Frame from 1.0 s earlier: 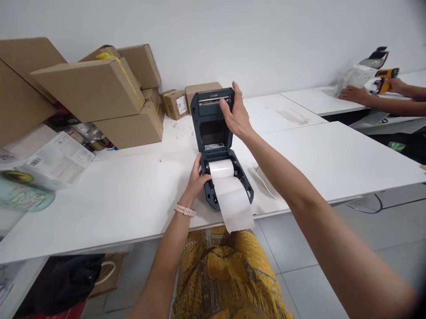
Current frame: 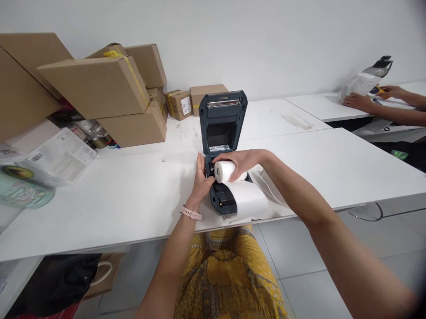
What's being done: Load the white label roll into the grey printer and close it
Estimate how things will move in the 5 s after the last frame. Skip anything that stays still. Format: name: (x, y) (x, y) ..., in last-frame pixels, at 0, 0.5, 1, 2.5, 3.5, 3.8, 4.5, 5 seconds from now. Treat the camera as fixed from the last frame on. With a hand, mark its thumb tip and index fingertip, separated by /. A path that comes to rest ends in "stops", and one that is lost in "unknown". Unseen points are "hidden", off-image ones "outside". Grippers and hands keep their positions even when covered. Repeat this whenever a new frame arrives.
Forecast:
grey label printer: (225, 152) (226, 157) (226, 157) (225, 153) (224, 155) (224, 155) (224, 156) (230, 163)
large white label roll: (226, 171) (262, 157) (254, 162) stops
small white label roll: (268, 184) (268, 184) (268, 184) (236, 180) (226, 178) stops
left hand: (218, 176)/(198, 152) (219, 175)/(201, 151) (217, 176)/(202, 151) (219, 176)/(204, 156) (219, 177)/(207, 156) (220, 178)/(207, 155) (228, 186)/(208, 165) (235, 206)/(210, 182)
right hand: (230, 182)/(212, 163) (263, 164)/(255, 147) (276, 157)/(269, 146) (222, 180)/(222, 179) (231, 195)/(222, 186) (231, 202)/(223, 190) (260, 165)/(248, 151) (269, 107)/(243, 108)

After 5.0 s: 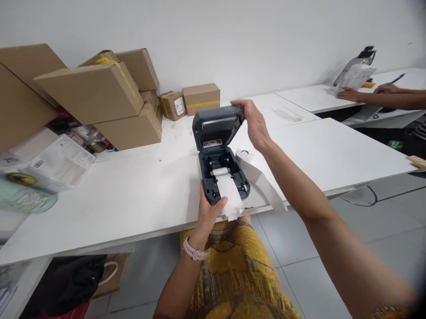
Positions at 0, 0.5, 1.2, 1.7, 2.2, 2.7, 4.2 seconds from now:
grey label printer: (220, 156) (223, 170) (223, 170) (223, 171) (221, 169) (225, 171) (216, 150)
small white label roll: (220, 172) (220, 172) (220, 172) (234, 205) (234, 205) (234, 206) (224, 175)
right hand: (247, 102)/(228, 104) (244, 184)/(231, 174) (249, 181)/(235, 179) (249, 179)/(234, 180) (224, 180)/(225, 181) (251, 191)/(244, 172) (222, 171)/(212, 169)

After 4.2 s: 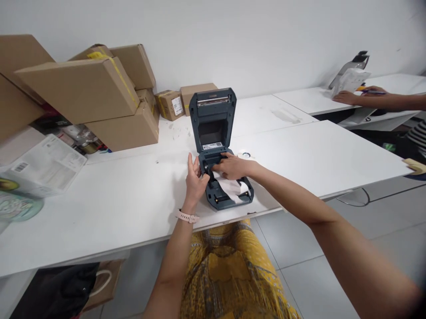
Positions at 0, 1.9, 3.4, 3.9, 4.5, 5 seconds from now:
grey label printer: (217, 152) (218, 154) (217, 155) (217, 148) (217, 152) (227, 174)
large white label roll: (246, 156) (246, 156) (237, 155) (222, 170) (233, 206) (233, 206)
small white label roll: (225, 178) (324, 168) hidden hidden (285, 180) (285, 180)
left hand: (210, 175)/(190, 153) (211, 172)/(197, 155) (210, 173)/(197, 155) (208, 175)/(191, 155) (209, 174)/(197, 157) (197, 210)/(205, 211)
right hand: (223, 174)/(212, 172) (306, 170)/(303, 164) (234, 161)/(223, 147) (220, 181)/(199, 157) (228, 82)/(217, 85) (259, 174)/(240, 165)

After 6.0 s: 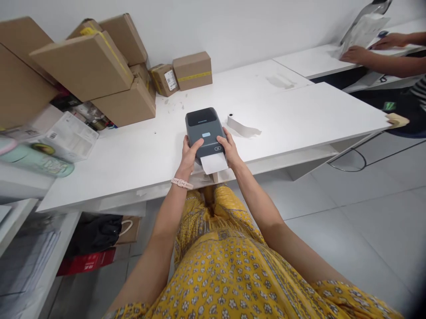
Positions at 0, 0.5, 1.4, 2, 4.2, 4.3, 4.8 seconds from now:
grey label printer: (205, 132) (204, 131) (198, 127) (202, 126) (202, 117) stops
large white label roll: (214, 163) (213, 162) (211, 161) (211, 161) (225, 107) (236, 117) (231, 131)
left hand: (202, 138)/(194, 132) (208, 158)/(212, 167) (184, 155)/(186, 154) (192, 151)/(184, 140) (197, 136)/(183, 120) stops
right hand: (217, 135)/(221, 126) (216, 134)/(220, 125) (201, 137)/(200, 136) (223, 143)/(221, 129) (224, 124)/(213, 98) (232, 131)/(227, 108) (229, 139)/(231, 123)

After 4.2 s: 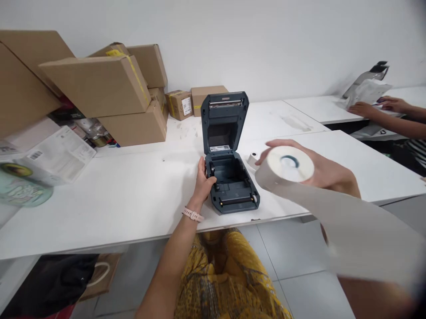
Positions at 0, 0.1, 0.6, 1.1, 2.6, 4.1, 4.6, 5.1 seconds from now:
large white label roll: (286, 170) (294, 181) (262, 179) (256, 169) stops
small white label roll: (253, 159) (253, 159) (253, 159) (253, 159) (234, 184) (227, 179) (228, 180) (230, 183)
left hand: (218, 177)/(203, 155) (218, 177)/(203, 155) (218, 177)/(203, 156) (217, 177)/(203, 156) (220, 176)/(207, 159) (221, 177)/(208, 157) (220, 177)/(211, 157) (202, 142)/(190, 131)
right hand: (279, 189)/(260, 150) (284, 195)/(274, 162) (259, 188)/(260, 167) (263, 157)/(254, 148) (223, 177)/(224, 177) (234, 216)/(224, 196) (232, 229)/(230, 202) (232, 223)/(230, 204)

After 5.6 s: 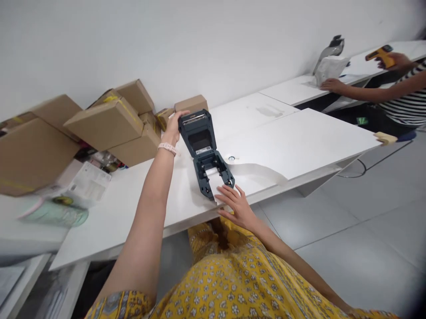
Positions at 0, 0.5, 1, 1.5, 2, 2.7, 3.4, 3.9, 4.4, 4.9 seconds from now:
grey label printer: (206, 155) (212, 162) (211, 166) (210, 170) (211, 170) (212, 171) (209, 162) (205, 154) stops
small white label roll: (212, 173) (222, 198) (222, 198) (222, 198) (221, 196) (222, 199) (211, 169) (211, 169) (211, 169) (213, 174)
left hand: (181, 107)/(186, 111) (206, 171)/(208, 160) (213, 193)/(213, 181) (204, 202)/(205, 202) (229, 191)/(231, 203) (223, 200)/(226, 212) (192, 167)/(190, 156) (209, 171)/(195, 157) (205, 173)/(194, 158) (204, 174)/(193, 159)
right hand: (218, 212)/(214, 198) (247, 166)/(242, 154) (227, 178)/(215, 173) (226, 177)/(214, 174) (224, 177)/(214, 175) (224, 181)/(218, 173) (226, 161)/(221, 146) (204, 143)/(204, 128) (207, 155)/(202, 153) (214, 173)/(209, 173)

